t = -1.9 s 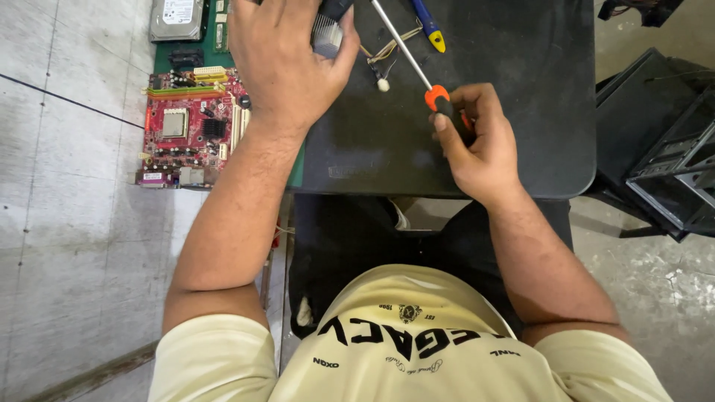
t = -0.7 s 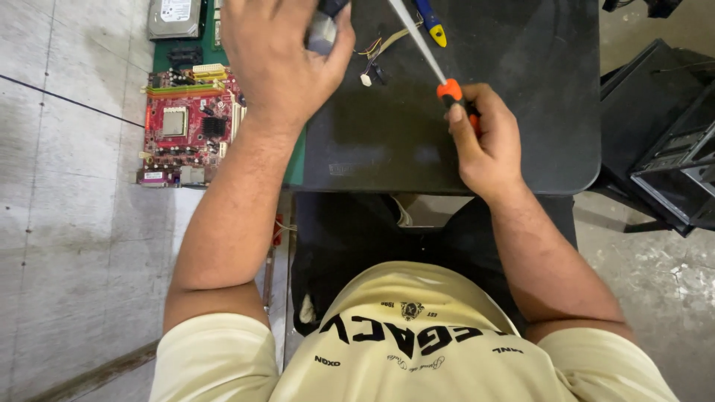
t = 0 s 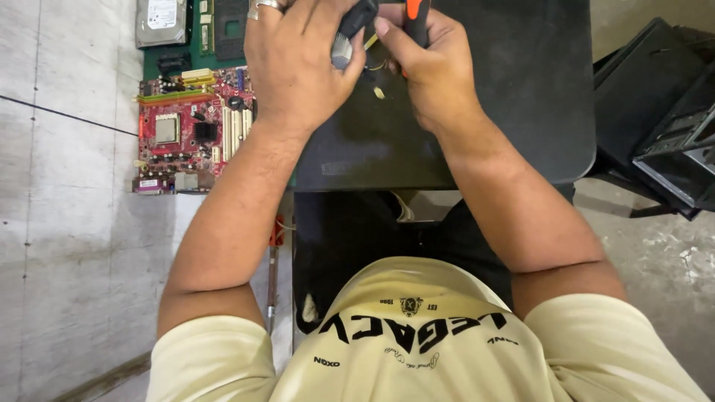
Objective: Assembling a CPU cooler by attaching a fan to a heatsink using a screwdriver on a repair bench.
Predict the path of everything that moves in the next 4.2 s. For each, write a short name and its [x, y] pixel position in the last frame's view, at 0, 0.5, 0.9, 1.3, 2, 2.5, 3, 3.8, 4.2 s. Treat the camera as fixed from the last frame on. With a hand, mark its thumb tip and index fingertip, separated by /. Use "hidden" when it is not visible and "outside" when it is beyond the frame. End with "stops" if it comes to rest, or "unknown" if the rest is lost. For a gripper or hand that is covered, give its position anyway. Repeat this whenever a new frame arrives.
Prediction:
orange and black screwdriver: [414, 7] [420, 6] [420, 8] [423, 5] [412, 8] [358, 86] [361, 96] outside outside
black cooler fan: [357, 17] [362, 20] [362, 21] [364, 21] [358, 27] [354, 40] [338, 48] [268, 13] outside
finned aluminium heatsink: [341, 49] [344, 54] [344, 55] [345, 57] [332, 53] [331, 57] [312, 54] [257, 63] [288, 41]
left hand: [354, 29]/outside [354, 32]/outside [354, 33]/outside [356, 36]/[357, 4] [356, 48]/[349, 24] [362, 50]/[354, 32] [330, 58]/[332, 40] [229, 5]/[245, 2] outside
right hand: [382, 23]/[371, 19] [386, 21]/[383, 32] [386, 22]/[380, 33] [386, 25]/[386, 34] [381, 30]/[388, 34] [383, 47]/[388, 31] [398, 92]/[394, 72] [494, 16]/[509, 8] [501, 13]/outside

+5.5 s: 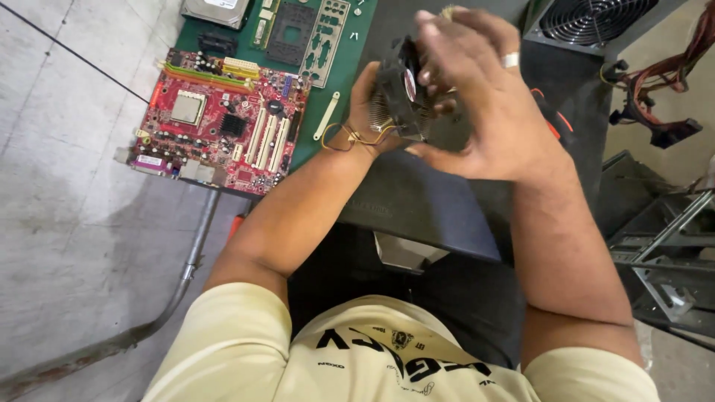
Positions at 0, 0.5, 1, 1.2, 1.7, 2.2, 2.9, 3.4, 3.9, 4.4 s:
black cooler fan: [404, 87] [430, 106] [420, 102] [421, 103] [424, 99] [419, 90] [417, 104] [413, 106] [409, 110] [467, 63]
finned aluminium heatsink: [382, 107] [397, 107] [391, 106] [396, 108] [401, 113] [408, 107] [387, 110] [383, 105] [381, 106] [444, 49]
left hand: [376, 63]/[427, 61] [394, 65]/[435, 69] [396, 64]/[431, 56] [400, 61]/[436, 56] [410, 55]/[438, 49] [406, 51]/[426, 74] [396, 50]/[437, 51] [381, 48]/[438, 49] [377, 45]/[437, 47] [421, 84]/[446, 52]
right hand: [409, 140]/[428, 32] [404, 135]/[422, 55] [395, 140]/[411, 60] [394, 138]/[412, 63] [409, 140]/[420, 67] [419, 122]/[419, 65] [393, 141]/[412, 68] [388, 145]/[410, 74] [381, 138]/[409, 78] [428, 79]/[485, 28]

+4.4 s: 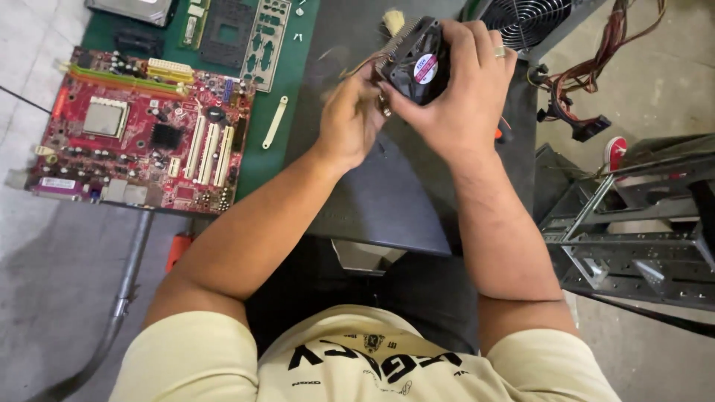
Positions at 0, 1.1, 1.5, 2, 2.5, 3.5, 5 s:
black cooler fan: [423, 66] [374, 54] [369, 47] [369, 47] [373, 47] [369, 45] [385, 55]
finned aluminium heatsink: [401, 51] [393, 82] [390, 77] [390, 75] [395, 74] [392, 69] [364, 29]
left hand: [377, 87]/[400, 55] [372, 51]/[391, 55] [366, 46]/[390, 47] [364, 45]/[392, 49] [367, 47]/[394, 50] [371, 48]/[385, 43] [388, 61]/[382, 49]
right hand: [386, 82]/[440, 32] [360, 95]/[404, 42] [359, 90]/[406, 35] [358, 93]/[408, 37] [362, 93]/[413, 42] [372, 87]/[415, 38] [382, 84]/[418, 36]

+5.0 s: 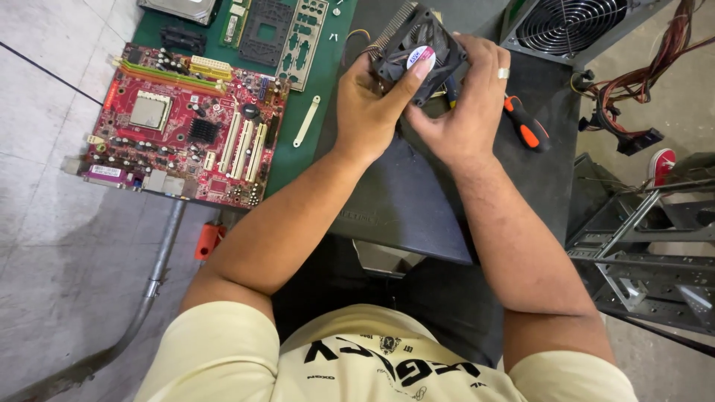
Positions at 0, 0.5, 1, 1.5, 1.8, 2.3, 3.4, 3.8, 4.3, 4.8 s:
black cooler fan: [420, 60] [417, 58] [415, 56] [409, 51] [408, 52] [406, 51] [407, 51] [416, 69] [412, 84] [401, 58]
finned aluminium heatsink: [400, 33] [395, 34] [398, 34] [430, 76] [431, 76] [430, 76] [429, 76] [426, 38] [442, 53] [444, 63]
left hand: [423, 66]/[417, 53] [422, 63]/[418, 44] [419, 62]/[418, 46] [411, 55]/[425, 50] [408, 55]/[423, 48] [406, 54]/[424, 53] [406, 55]/[422, 50] [416, 74]/[429, 54] [410, 85]/[431, 62] [369, 38]/[424, 37]
right hand: [414, 89]/[456, 42] [413, 91]/[452, 44] [411, 91]/[453, 44] [404, 86]/[453, 43] [402, 88]/[452, 43] [398, 90]/[452, 45] [400, 90]/[450, 46] [419, 93]/[467, 50] [422, 101]/[469, 74] [411, 95]/[470, 52]

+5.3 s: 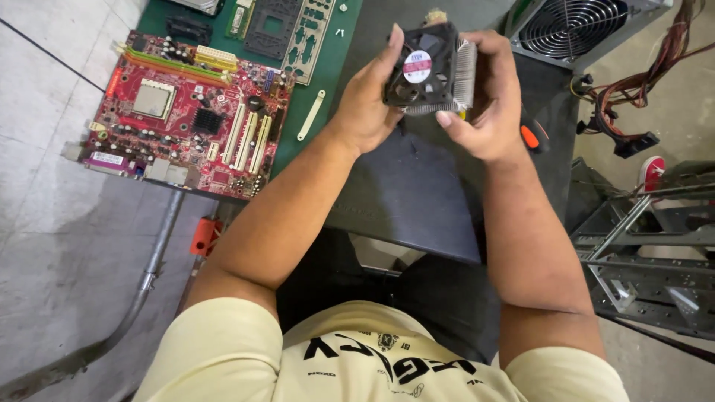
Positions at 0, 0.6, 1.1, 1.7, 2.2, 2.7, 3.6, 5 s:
black cooler fan: [419, 66] [424, 80] [372, 64] [373, 123] [363, 154] [364, 155] [324, 119] [315, 119]
finned aluminium heatsink: [456, 78] [463, 81] [398, 77] [370, 138] hidden hidden [359, 169] [359, 169]
metal retention clip with black lever: hidden hidden [426, 98] [437, 87] [445, 93] [442, 97] [386, 162] [359, 172]
left hand: [398, 36]/[440, 47] [426, 66]/[437, 85] [362, 48]/[377, 63] [369, 100]/[372, 101] [370, 134]/[355, 127] [374, 183]/[355, 121] [339, 149]/[308, 99] [333, 151]/[293, 85]
right hand: [442, 113]/[466, 41] [439, 117]/[460, 43] [500, 89]/[495, 97] [454, 91]/[457, 88] [464, 92]/[470, 92] [457, 100]/[456, 98] [392, 154]/[389, 150] [386, 157]/[379, 159]

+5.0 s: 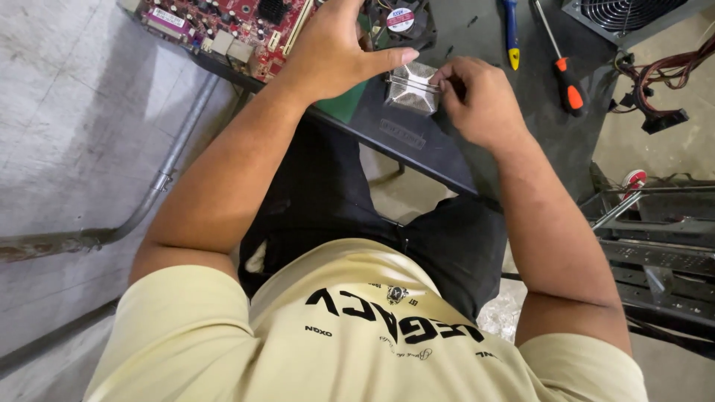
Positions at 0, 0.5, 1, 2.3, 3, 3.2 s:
black cooler fan: [400, 20] [422, 60] [443, 49] [505, 65] stops
finned aluminium heatsink: [412, 88] [412, 88] [458, 79] [480, 74] [487, 70] [481, 70]
metal retention clip with black lever: [436, 82] [451, 88] [499, 71] [571, 81] [525, 47] [520, 46]
left hand: [409, 59]/outside [416, 93]/[414, 24] [443, 84]/[439, 12] [480, 103]/[525, 16] [485, 63]/[485, 48] [479, 61]/[483, 46]
right hand: [447, 85]/[438, 86] [419, 123]/[444, 66] [444, 95]/[462, 57] [515, 68]/[503, 49] [516, 71]/[504, 44] [516, 73]/[504, 42]

